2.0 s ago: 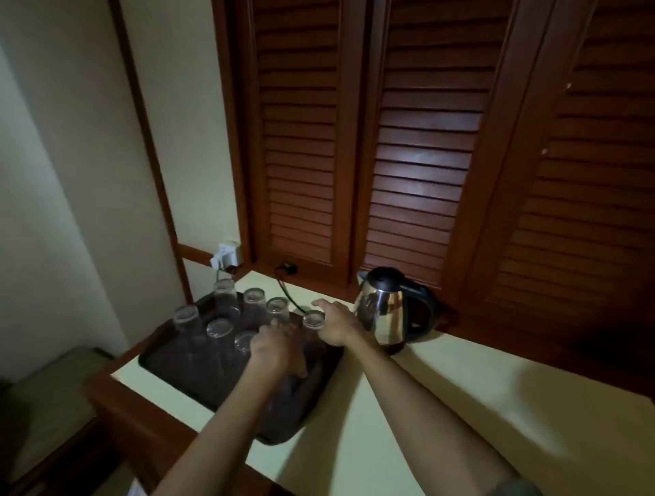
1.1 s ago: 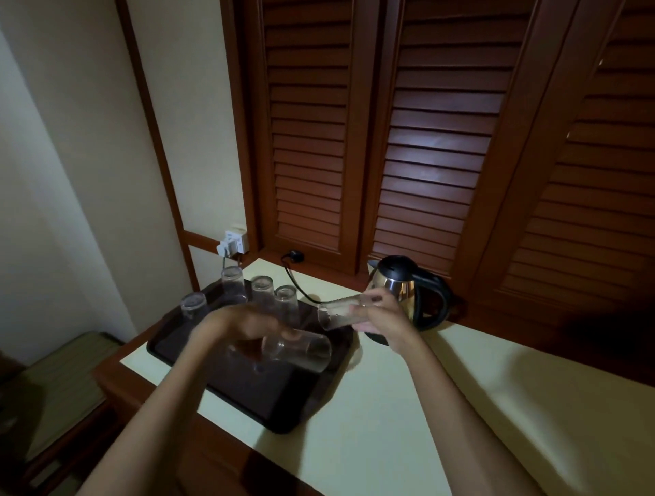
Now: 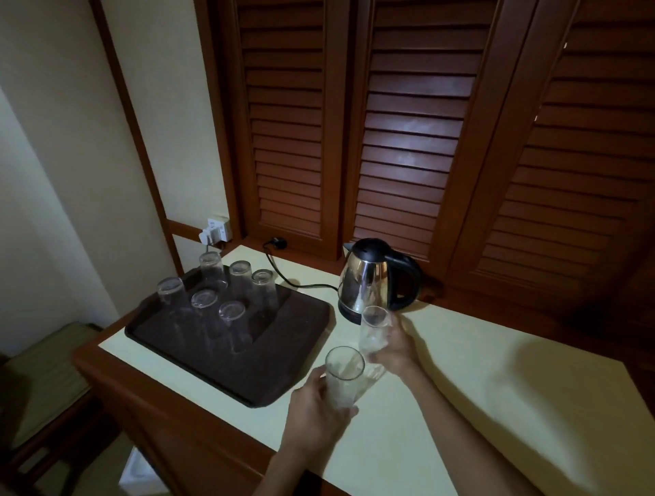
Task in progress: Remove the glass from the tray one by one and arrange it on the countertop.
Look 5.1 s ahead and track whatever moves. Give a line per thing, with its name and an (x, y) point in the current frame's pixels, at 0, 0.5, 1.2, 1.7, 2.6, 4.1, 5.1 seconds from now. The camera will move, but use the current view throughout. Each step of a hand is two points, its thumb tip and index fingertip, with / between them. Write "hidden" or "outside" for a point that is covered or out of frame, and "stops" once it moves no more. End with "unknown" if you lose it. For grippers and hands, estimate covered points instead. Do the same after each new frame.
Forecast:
clear drinking glass: (236, 326) (236, 326) (236, 328) (239, 283) (431, 412) hidden (429, 423)
clear drinking glass: (265, 290) (265, 290) (268, 292) (318, 251) (441, 355) hidden (437, 357)
clear drinking glass: (209, 314) (209, 314) (209, 314) (209, 314) (209, 314) (201, 315) (297, 283)
clear drinking glass: (242, 280) (242, 280) (242, 280) (242, 280) (242, 280) (240, 280) (363, 254)
left hand: (352, 412)/(342, 381) (241, 315)/(229, 289) (236, 310)/(232, 297) (215, 292)/(240, 309) (465, 455)/(430, 427) (206, 305)/(198, 293) (309, 322)/(313, 295)
right hand: (365, 361)/(378, 321) (261, 296)/(268, 267) (266, 292)/(266, 272) (321, 255)/(315, 264) (431, 387)/(447, 352) (232, 282)/(232, 264) (349, 275)/(352, 264)

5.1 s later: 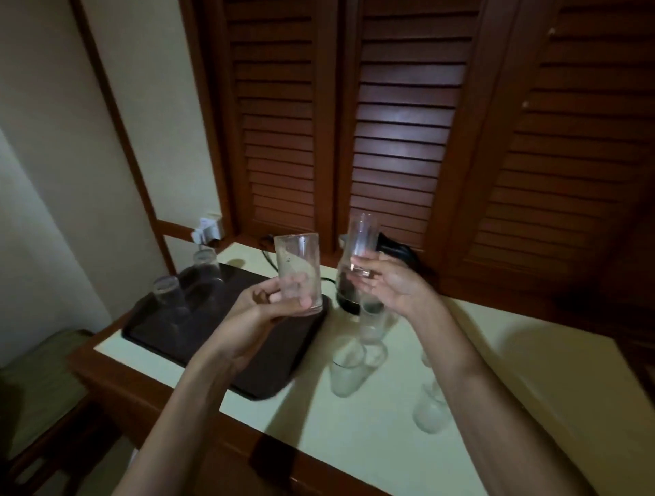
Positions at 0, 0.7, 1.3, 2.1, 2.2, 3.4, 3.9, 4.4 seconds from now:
clear drinking glass: (300, 273) (532, 434) (542, 444) stops
clear drinking glass: (361, 243) (524, 361) (532, 371) stops
clear drinking glass: (172, 300) (172, 300) (172, 300) (176, 300) (175, 301) (292, 260) outside (628, 478)
clear drinking glass: (209, 269) (209, 269) (209, 269) (208, 267) (207, 267) (345, 222) (640, 354) (611, 398)
left hand: (313, 311)/(315, 284) (578, 491)/(530, 438) (467, 408)/(492, 389) (174, 293)/(155, 272) (178, 291)/(162, 282) (303, 298)/(305, 271) outside outside/(641, 489)
right hand: (349, 265)/(351, 254) (516, 395)/(517, 363) (534, 316)/(529, 289) (195, 270)/(199, 240) (189, 273)/(195, 242) (341, 238)/(338, 226) (637, 388)/(649, 361) (603, 436)/(622, 403)

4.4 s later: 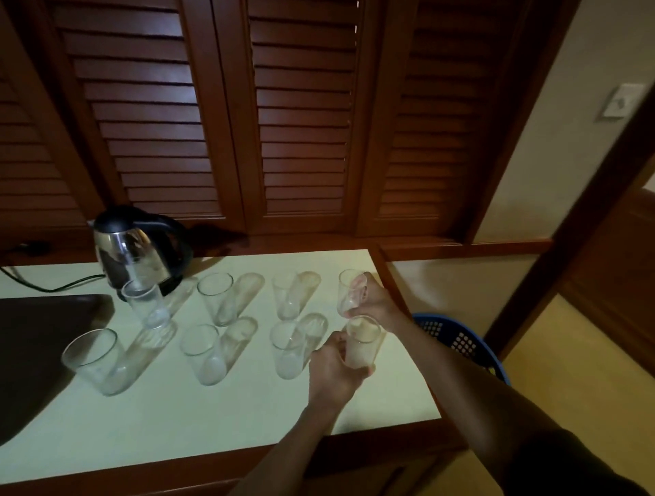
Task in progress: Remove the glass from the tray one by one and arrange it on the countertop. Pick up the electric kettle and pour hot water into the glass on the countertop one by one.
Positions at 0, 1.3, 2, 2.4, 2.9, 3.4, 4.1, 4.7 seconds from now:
wide clear drinking glass: (99, 363) (99, 363) (99, 363) (99, 363) (99, 363) (107, 356) (98, 389) (122, 426)
clear drinking glass: (361, 344) hidden hidden hidden hidden (272, 392) (272, 392) hidden
steel electric kettle: (135, 253) (136, 254) (115, 198) (115, 254) (183, 399) (182, 419) (187, 428) (167, 465)
left hand: (379, 372)/(354, 348) (115, 208)/(115, 219) (77, 131)/(95, 137) (60, 155)/(94, 147) outside (127, 378)/(76, 333) (104, 416)/(80, 359) (121, 459)/(105, 388)
right hand: (343, 322)/(358, 293) (137, 224)/(160, 239) (122, 159)/(126, 164) (109, 187)/(134, 207) (181, 377)/(218, 379) (193, 388)/(211, 423) (157, 422)/(240, 397) (132, 434)/(168, 469)

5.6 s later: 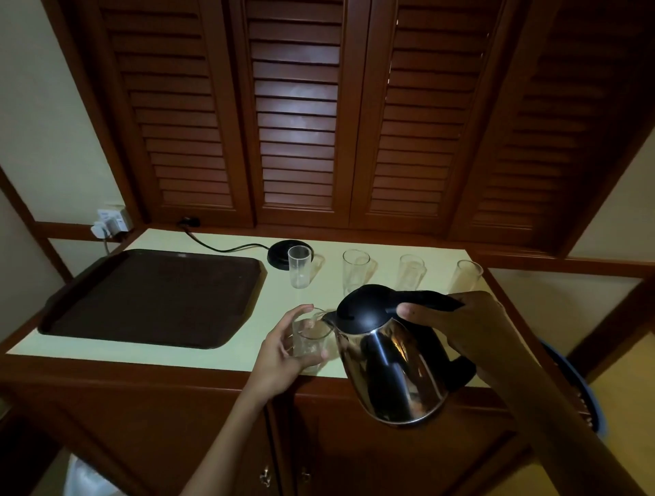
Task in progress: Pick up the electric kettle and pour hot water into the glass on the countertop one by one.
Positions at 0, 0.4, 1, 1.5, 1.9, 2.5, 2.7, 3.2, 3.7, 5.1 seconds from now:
wide clear drinking glass: (311, 341) (310, 340) (309, 340) (310, 344) (311, 343) (312, 345) (311, 345) (311, 338) (292, 312) (292, 308)
steel electric kettle: (389, 354) (389, 351) (389, 353) (389, 353) (391, 353) (392, 352) (391, 352) (392, 347) (404, 339) (450, 340)
left hand: (328, 358)/(315, 309) (327, 357)/(314, 309) (324, 359)/(312, 310) (327, 361)/(311, 312) (328, 362)/(312, 312) (327, 364)/(314, 316) (327, 363)/(315, 315) (327, 356)/(314, 310) (311, 322)/(293, 289) (376, 327)/(361, 296)
right hand: (401, 305)/(440, 322) (399, 302)/(435, 319) (397, 304)/(419, 318) (397, 305)/(415, 315) (400, 306)/(418, 314) (397, 304)/(410, 309) (396, 304)/(415, 311) (415, 311)/(442, 336) (440, 312)/(471, 337) (489, 313)/(519, 334)

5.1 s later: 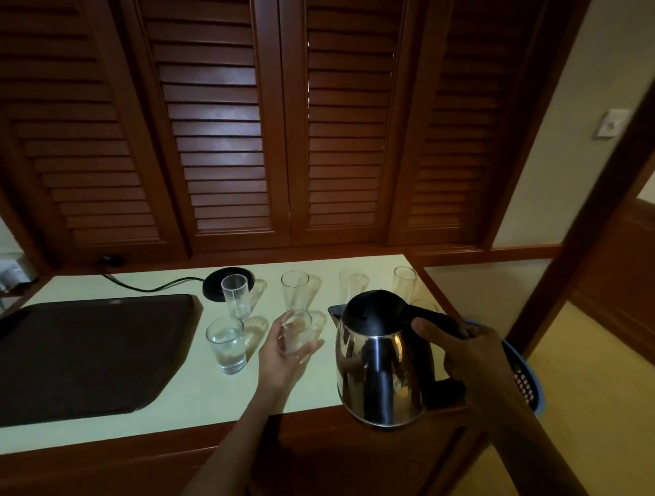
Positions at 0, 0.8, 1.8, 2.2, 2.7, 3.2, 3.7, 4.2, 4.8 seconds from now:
clear drinking glass: (297, 334) (288, 367) (292, 368) stops
steel electric kettle: (383, 358) (367, 380) (370, 386) (372, 384) (372, 384) (372, 384) (372, 385) (376, 384) (376, 382)
left hand: (319, 351)/(300, 321) (306, 389)/(289, 348) (312, 388)/(293, 342) stops
right hand: (414, 325)/(444, 341) (390, 337)/(430, 359) (373, 339)/(397, 353) (375, 333)/(397, 344) (374, 334)/(397, 347) (369, 336)/(395, 348) (377, 337)/(393, 346) (376, 332)/(396, 344) (385, 332)/(413, 352)

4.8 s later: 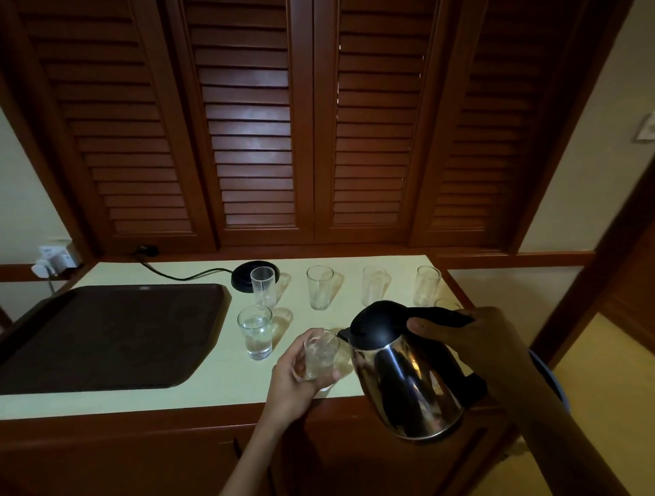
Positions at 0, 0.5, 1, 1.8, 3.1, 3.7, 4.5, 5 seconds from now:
clear drinking glass: (320, 358) (319, 338) (323, 331) stops
clear drinking glass: hidden hidden hidden (391, 324) (362, 345) (349, 356) stops
steel electric kettle: (402, 369) (406, 355) (418, 357) (480, 367) (453, 373) (437, 379) stops
left hand: (337, 377)/(321, 335) (336, 357)/(318, 321) (338, 348)/(322, 316) (402, 353)/(372, 320) (384, 371)/(368, 330) (370, 381)/(354, 339) stops
right hand: (412, 322)/(439, 343) (441, 326)/(461, 348) (450, 324)/(472, 342) (515, 340)/(539, 364) (479, 335)/(485, 344) (443, 336)/(462, 350) (442, 328)/(456, 340) (438, 326)/(460, 341)

